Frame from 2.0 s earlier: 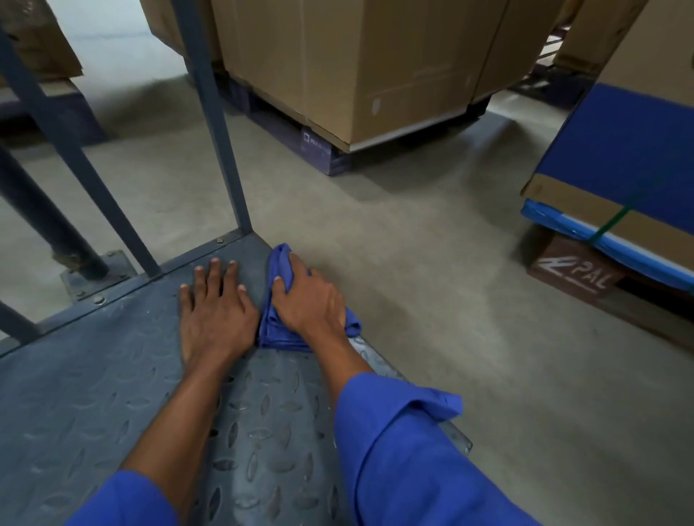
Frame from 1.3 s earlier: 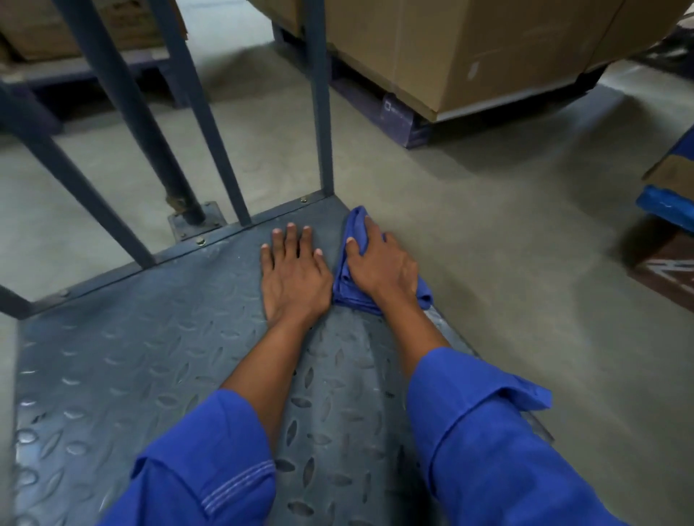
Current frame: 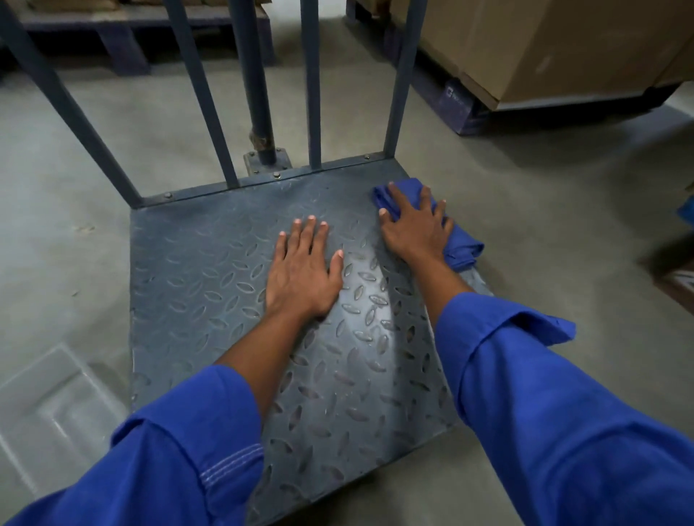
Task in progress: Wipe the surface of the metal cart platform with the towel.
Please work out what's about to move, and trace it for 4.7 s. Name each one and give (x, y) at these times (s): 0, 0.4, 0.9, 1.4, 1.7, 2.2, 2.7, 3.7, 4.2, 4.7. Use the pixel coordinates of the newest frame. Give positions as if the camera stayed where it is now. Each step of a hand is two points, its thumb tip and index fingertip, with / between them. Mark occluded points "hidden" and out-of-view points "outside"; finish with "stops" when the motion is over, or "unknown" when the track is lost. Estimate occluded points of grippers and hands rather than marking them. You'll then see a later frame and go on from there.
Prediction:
blue folded towel: (425, 222) (381, 198) (400, 199) (314, 214) (387, 193) (290, 209) (302, 215) (224, 224) (193, 241) (246, 227)
left hand: (339, 244)/(319, 214) (337, 243)/(309, 213) (331, 268)/(287, 241) (327, 267)/(282, 244) (331, 285)/(287, 256) (329, 290)/(286, 256) (314, 290)/(281, 260) (270, 343)/(194, 329) unknown
right hand: (386, 208)/(397, 184) (347, 184)/(349, 166) (390, 192)/(396, 167) (297, 194)/(298, 194) (374, 175)/(374, 163) (280, 198)/(254, 165) (278, 218)/(264, 189) (215, 216)/(180, 193) (162, 241)/(149, 217) (239, 221)/(220, 208)

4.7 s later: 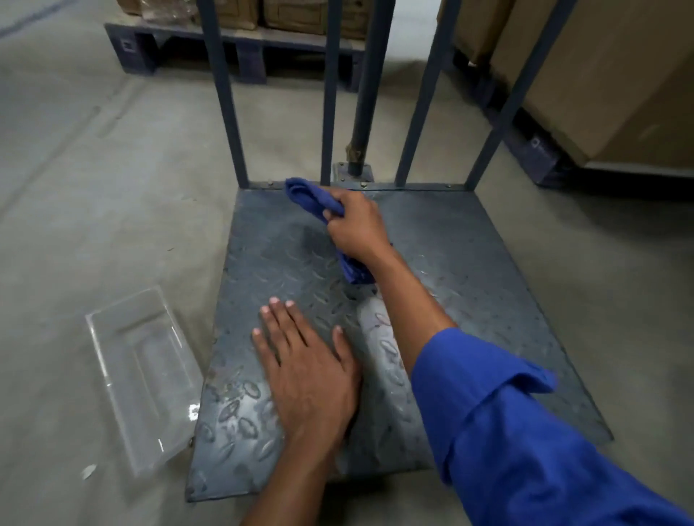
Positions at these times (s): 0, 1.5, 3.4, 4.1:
blue folded towel: (336, 222) (427, 250) (243, 255) (531, 301)
left hand: (332, 323)/(279, 300) (418, 345)/(374, 306) (334, 379)/(279, 340) (450, 349)/(407, 305)
right hand: (332, 215)/(319, 201) (406, 241)/(408, 213) (246, 256)/(218, 228) (516, 287)/(535, 262)

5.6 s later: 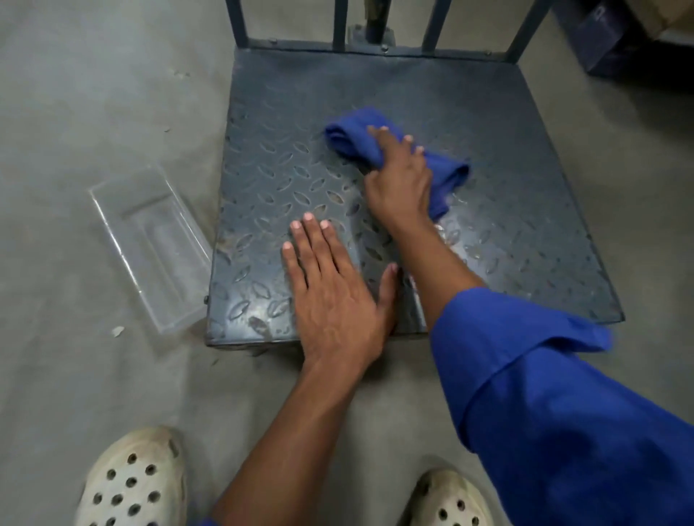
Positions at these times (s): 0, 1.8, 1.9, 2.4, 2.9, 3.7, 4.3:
blue folded towel: (398, 161) (322, 139) (407, 146) (589, 254) (586, 256) (583, 246) (469, 220)
left hand: (387, 252)/(317, 218) (339, 262)/(275, 233) (360, 255)/(304, 214) (425, 206)/(427, 158) (419, 185)/(448, 155) (430, 169)/(460, 154) (388, 170)/(421, 151)
right hand: (383, 174)/(381, 128) (345, 159)/(303, 101) (423, 169)/(387, 111) (579, 259)/(585, 210) (553, 256)/(592, 210) (577, 247)/(607, 195) (455, 241)/(469, 178)

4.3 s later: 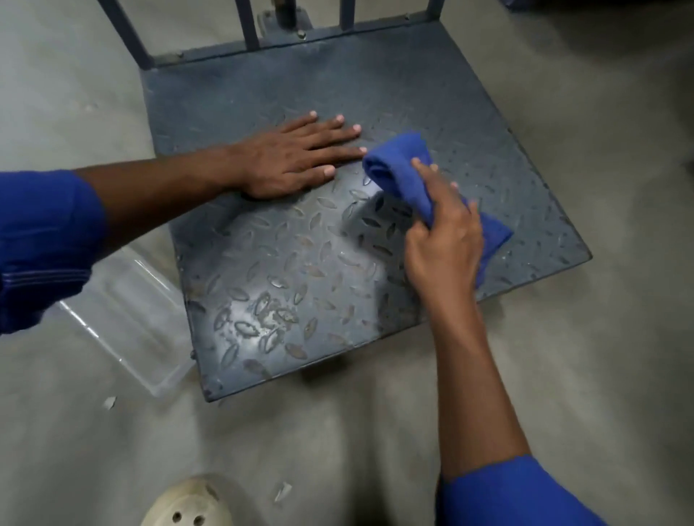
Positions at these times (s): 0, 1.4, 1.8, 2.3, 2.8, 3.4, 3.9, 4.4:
blue folded towel: (432, 203) (420, 233) (558, 233) (534, 233) (382, 267) (304, 292) (286, 305) (269, 309)
left hand: (340, 170)/(367, 141) (296, 196)/(317, 153) (403, 180)/(414, 138) (415, 182)/(430, 140) (393, 196)/(410, 151) (342, 208)/(365, 164) (328, 203)/(354, 162) (306, 207)/(329, 166)
right hand: (423, 227)/(421, 161) (436, 275)/(409, 203) (545, 231)/(565, 193) (531, 253)/(544, 196) (394, 301)/(377, 235) (312, 323)/(291, 259) (274, 347)/(261, 279) (248, 345)/(240, 283)

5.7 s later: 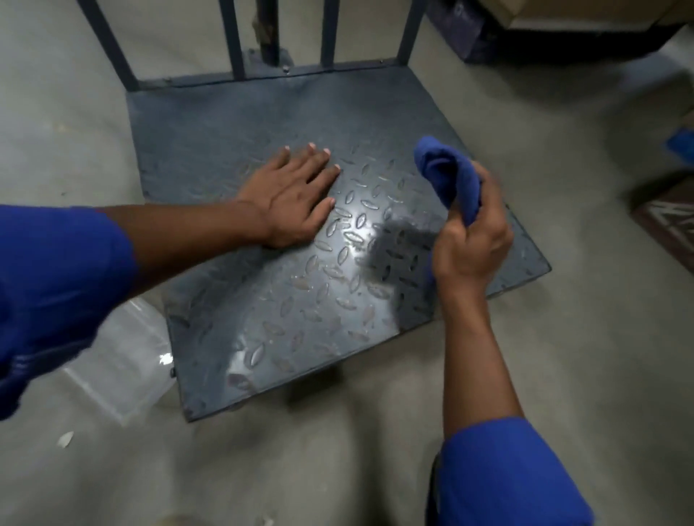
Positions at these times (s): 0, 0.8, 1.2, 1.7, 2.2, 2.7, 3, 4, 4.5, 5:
blue folded towel: (458, 195) (424, 111) (414, 92) (432, 110) (429, 109) (485, 188) (499, 212) (477, 186) (526, 257) (500, 219)
left hand: (337, 192)/(335, 155) (401, 129)/(387, 97) (405, 112)/(387, 82) (407, 123)/(386, 93) (407, 123)/(386, 95) (425, 177)/(405, 144) (435, 196)/(418, 160) (446, 175)/(434, 143) (452, 227)/(446, 187) (454, 242)/(448, 202)
right hand: (462, 205)/(470, 163) (412, 94)/(421, 83) (411, 64)/(414, 68) (421, 88)/(430, 79) (420, 86)/(426, 77) (478, 165)/(483, 157) (493, 184)/(493, 178) (480, 161)/(485, 152) (528, 226)/(527, 216) (503, 191)/(509, 182)

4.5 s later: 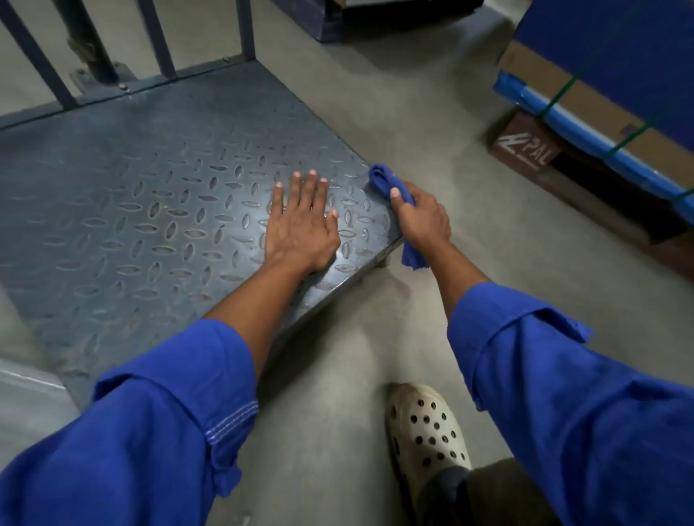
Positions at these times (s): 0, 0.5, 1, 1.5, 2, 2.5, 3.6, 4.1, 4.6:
blue folded towel: (403, 212) (374, 185) (382, 224) (364, 239) (251, 335) (281, 303) (113, 376) (108, 371) (102, 367)
left hand: (331, 204)/(318, 169) (337, 217)/(323, 182) (332, 214)/(334, 183) (305, 234)/(321, 202) (249, 265)/(272, 229) (158, 271)/(175, 226) (11, 222)/(33, 188) (5, 226)/(14, 187) outside
right hand: (395, 186)/(395, 176) (366, 160)/(372, 151) (376, 218)/(387, 200) (361, 233)/(372, 214) (231, 358)/(244, 323) (272, 311)/(277, 282) (37, 385)/(14, 324) (29, 371)/(23, 306) (23, 370)/(24, 305)

